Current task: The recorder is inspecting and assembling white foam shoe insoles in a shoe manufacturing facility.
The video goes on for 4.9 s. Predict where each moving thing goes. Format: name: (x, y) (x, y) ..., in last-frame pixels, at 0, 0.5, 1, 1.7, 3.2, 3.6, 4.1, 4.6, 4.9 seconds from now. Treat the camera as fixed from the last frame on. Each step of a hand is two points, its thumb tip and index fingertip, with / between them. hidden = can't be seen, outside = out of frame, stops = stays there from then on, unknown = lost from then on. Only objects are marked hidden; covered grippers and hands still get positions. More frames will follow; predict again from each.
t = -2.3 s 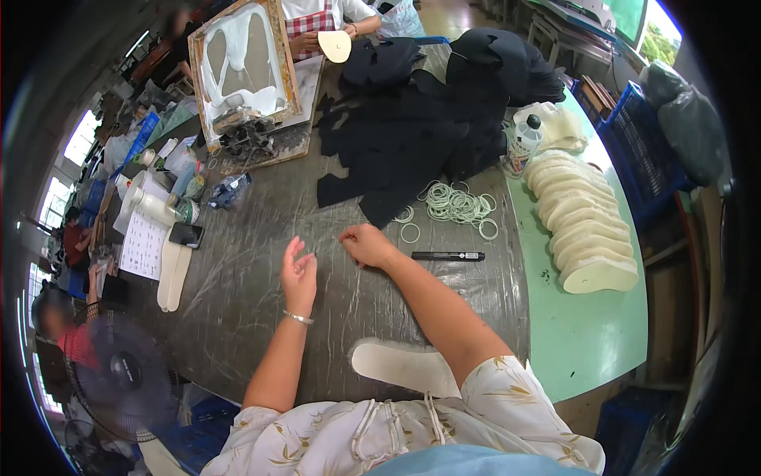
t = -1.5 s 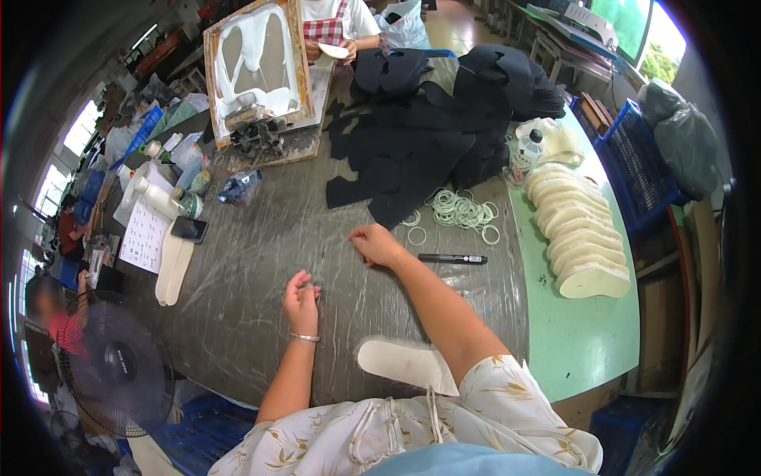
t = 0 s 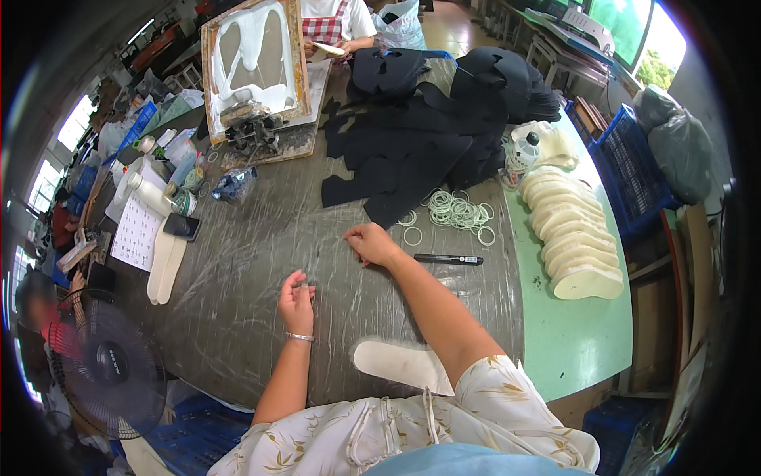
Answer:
right hand: (352, 240)/(347, 240) (351, 240)/(346, 240) (352, 240)/(347, 240) (352, 240)/(347, 240) (353, 240)/(348, 242) (354, 239)/(348, 240) (347, 220)/(343, 204) (367, 269)/(367, 268) (371, 267)/(370, 269)

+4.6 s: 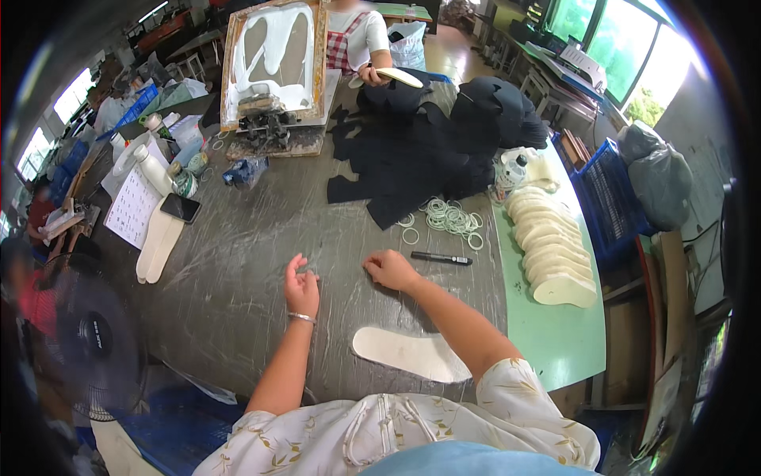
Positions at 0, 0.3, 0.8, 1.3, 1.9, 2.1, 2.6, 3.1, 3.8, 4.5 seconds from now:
cream foam insole marked 7: (390, 75) (390, 75) (390, 75) (390, 75) (365, 103) (365, 104) (388, 304) (389, 470) outside (389, 471)
left hand: (308, 274)/(300, 257) (310, 272)/(301, 254) (312, 273)/(303, 255) (316, 279)/(307, 260) (317, 276)/(307, 258) (318, 277)/(308, 259) (326, 280)/(341, 261) (318, 371)/(320, 342) (302, 367)/(307, 345) (279, 361)/(279, 345)
right hand: (366, 263)/(365, 263) (371, 261)/(368, 263) (369, 251)/(369, 257) (383, 136)/(379, 143) (392, 119)/(386, 122) (403, 112)/(401, 111) (437, 165)/(421, 160) (409, 240)/(396, 232) (432, 247)/(421, 237) (440, 253)/(431, 240)

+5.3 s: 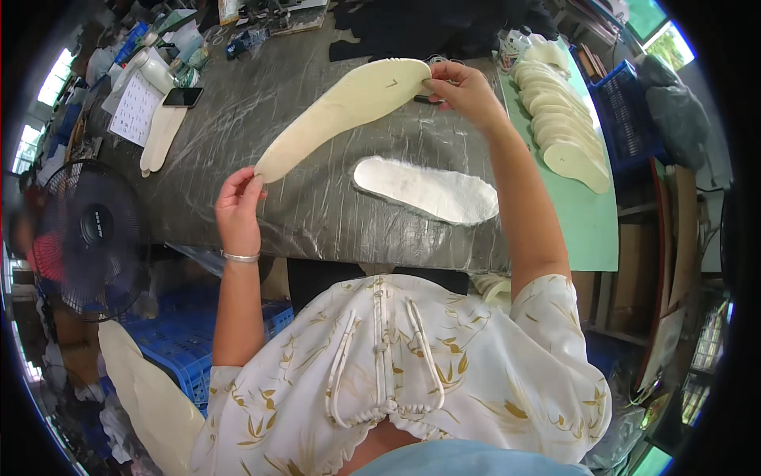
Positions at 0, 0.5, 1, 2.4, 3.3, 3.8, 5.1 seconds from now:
cream foam insole marked 7: (342, 109) (338, 113) (340, 109) (426, 142) (434, 162) (437, 166) (436, 171)
left hand: (258, 179)/(256, 170) (244, 183)/(244, 176) (245, 174)/(246, 165) (326, 146)/(326, 137) (346, 146)/(341, 136) (347, 147)/(342, 134) (344, 152)/(342, 138)
right hand: (427, 82)/(422, 76) (427, 69)/(420, 58) (436, 71)/(425, 63) (513, 141)/(507, 140) (516, 167)/(512, 167) (523, 181)/(519, 180) (519, 193)/(516, 190)

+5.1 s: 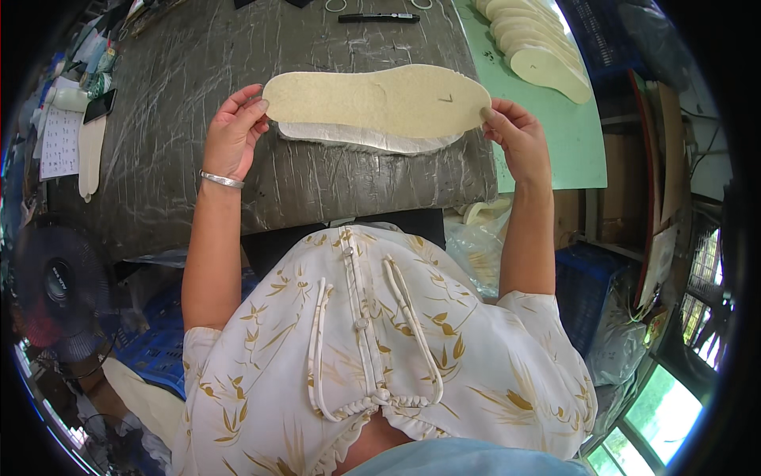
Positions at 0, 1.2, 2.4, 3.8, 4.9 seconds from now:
cream foam insole marked 7: (377, 100) (204, 43) (196, 76) (185, 65) (295, 58)
left hand: (262, 105)/(259, 90) (198, 86)/(191, 56) (183, 96)/(190, 75) (195, 102)/(184, 67) (273, 96)/(276, 56)

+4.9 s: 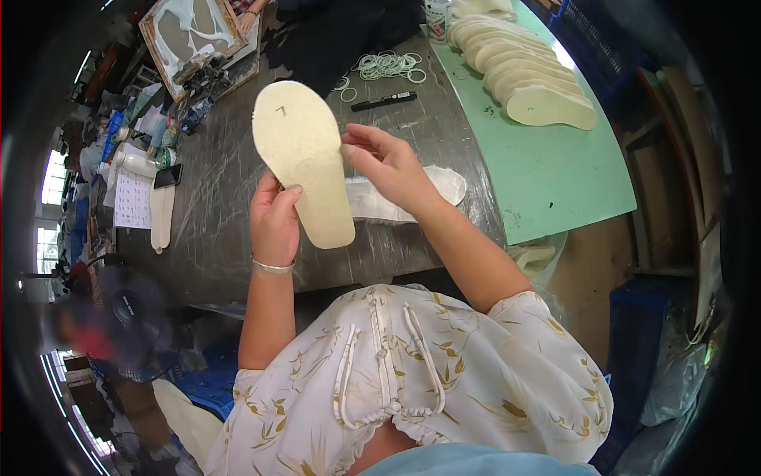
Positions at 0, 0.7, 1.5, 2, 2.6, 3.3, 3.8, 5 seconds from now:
cream foam insole marked 7: (307, 161) (373, 115) (473, 28) outside (410, 41) (389, 46) stops
left hand: (294, 191)/(293, 160) (331, 190)/(327, 165) (310, 215)/(299, 199) (295, 227)/(285, 215) (300, 228)/(293, 217) (298, 226)/(279, 211) (244, 348)/(226, 343) (177, 446)/(177, 447)
right hand: (349, 155)/(349, 132) (423, 94)/(421, 90) (522, 28)/(523, 25) outside (436, 56)/(440, 59) (404, 123)/(406, 134) (364, 218)/(352, 210) (348, 241)/(339, 231)

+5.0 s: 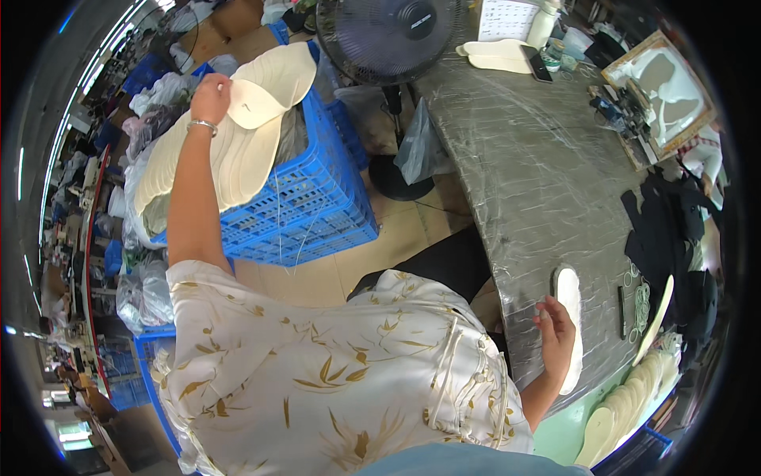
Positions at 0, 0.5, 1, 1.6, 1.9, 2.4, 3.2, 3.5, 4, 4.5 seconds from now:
cream foam insole marked 7: (252, 105) (231, 15) outside (676, 384) (670, 359) (630, 346) (578, 330) (577, 327) stops
left hand: (227, 81)/(226, 81) (179, 1)/(176, 4) unknown
right hand: (544, 313)/(548, 298) (533, 302)/(537, 288) (682, 173)/(693, 154) unknown

